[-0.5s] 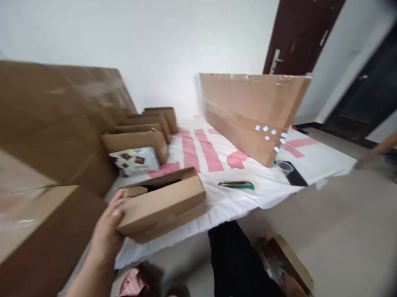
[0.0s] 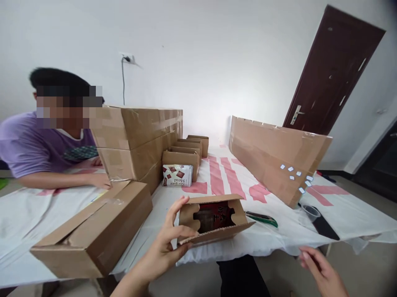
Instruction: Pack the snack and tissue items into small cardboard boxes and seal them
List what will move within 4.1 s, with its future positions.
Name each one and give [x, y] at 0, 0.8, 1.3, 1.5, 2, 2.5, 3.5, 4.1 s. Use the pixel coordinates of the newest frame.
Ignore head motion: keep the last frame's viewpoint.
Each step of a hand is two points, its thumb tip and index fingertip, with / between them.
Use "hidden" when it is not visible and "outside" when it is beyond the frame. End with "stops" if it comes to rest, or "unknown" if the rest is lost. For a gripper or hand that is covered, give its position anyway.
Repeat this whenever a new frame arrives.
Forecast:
small open cardboard box: [212, 223] [214, 222] [199, 202] [195, 197] [180, 181] stops
red snack packet: [215, 217] [210, 194] [208, 183] [221, 161] [221, 165] [214, 157] [178, 201] [176, 196]
left hand: [188, 239]/[194, 239] [199, 240]/[186, 199] unknown

